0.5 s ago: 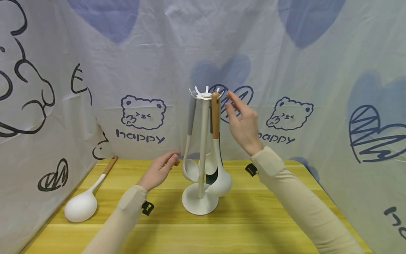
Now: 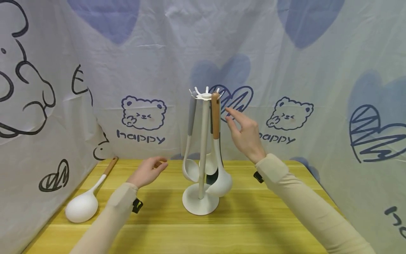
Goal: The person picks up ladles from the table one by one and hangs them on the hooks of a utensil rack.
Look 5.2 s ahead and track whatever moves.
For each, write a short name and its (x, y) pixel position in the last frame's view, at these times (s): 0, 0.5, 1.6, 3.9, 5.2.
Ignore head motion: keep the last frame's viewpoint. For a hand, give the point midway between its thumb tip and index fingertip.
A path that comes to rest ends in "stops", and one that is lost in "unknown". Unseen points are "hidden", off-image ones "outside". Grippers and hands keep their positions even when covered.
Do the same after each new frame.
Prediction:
white ladle with wooden handle: (93, 189) (93, 189) (93, 189) hidden (135, 142)
left hand: (168, 161) (148, 160) (120, 173) unknown
right hand: (224, 114) (226, 126) (234, 141) (230, 153) (227, 143)

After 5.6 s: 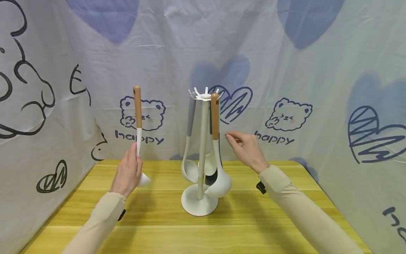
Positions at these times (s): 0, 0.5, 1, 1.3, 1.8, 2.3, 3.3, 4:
white ladle with wooden handle: (139, 139) (145, 138) (155, 138) (163, 139) (170, 141) (176, 142) (184, 146) (189, 148)
left hand: (142, 149) (148, 146) (157, 148) (162, 149) (167, 152) (170, 152) (180, 156) (188, 158)
right hand: (223, 135) (223, 123) (221, 113) (221, 100) (217, 97) (216, 98) (218, 98) (221, 103)

